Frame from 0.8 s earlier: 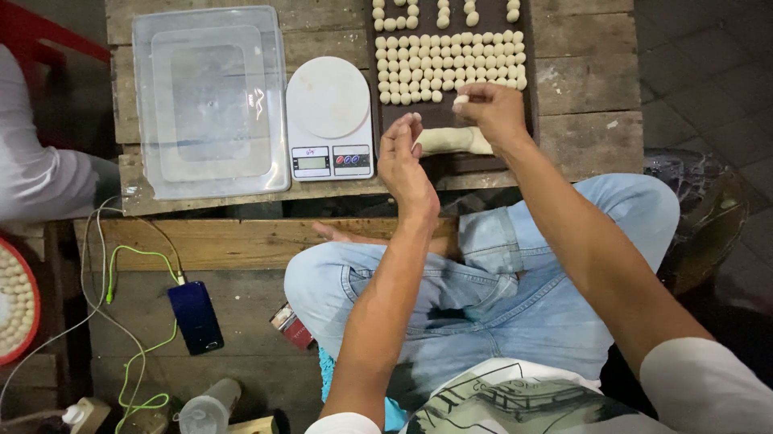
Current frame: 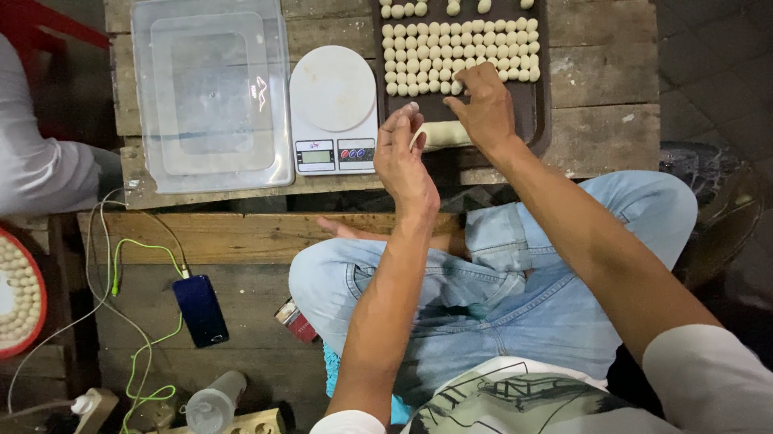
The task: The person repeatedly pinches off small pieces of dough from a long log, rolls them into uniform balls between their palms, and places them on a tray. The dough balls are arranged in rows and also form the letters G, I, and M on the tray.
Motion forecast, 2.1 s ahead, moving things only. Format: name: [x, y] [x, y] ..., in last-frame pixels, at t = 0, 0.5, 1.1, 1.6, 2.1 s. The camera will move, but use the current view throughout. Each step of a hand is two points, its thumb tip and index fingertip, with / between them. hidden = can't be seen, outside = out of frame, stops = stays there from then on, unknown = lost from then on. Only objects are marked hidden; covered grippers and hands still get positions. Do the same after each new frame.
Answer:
long dough log: [457, 134] [474, 136] [456, 138] [449, 142] [456, 141]
small irregular dough piece: hidden hidden hidden [531, 131] [494, 120]
left hand: [403, 120]/[406, 111] [448, 127]/[448, 113] [488, 146]/[506, 122] [496, 147]/[500, 133] [490, 134]/[486, 116]
right hand: [447, 101]/[457, 81] [497, 123]/[500, 101] [500, 141]/[513, 126] [537, 129]/[543, 118] [518, 122]/[504, 101]

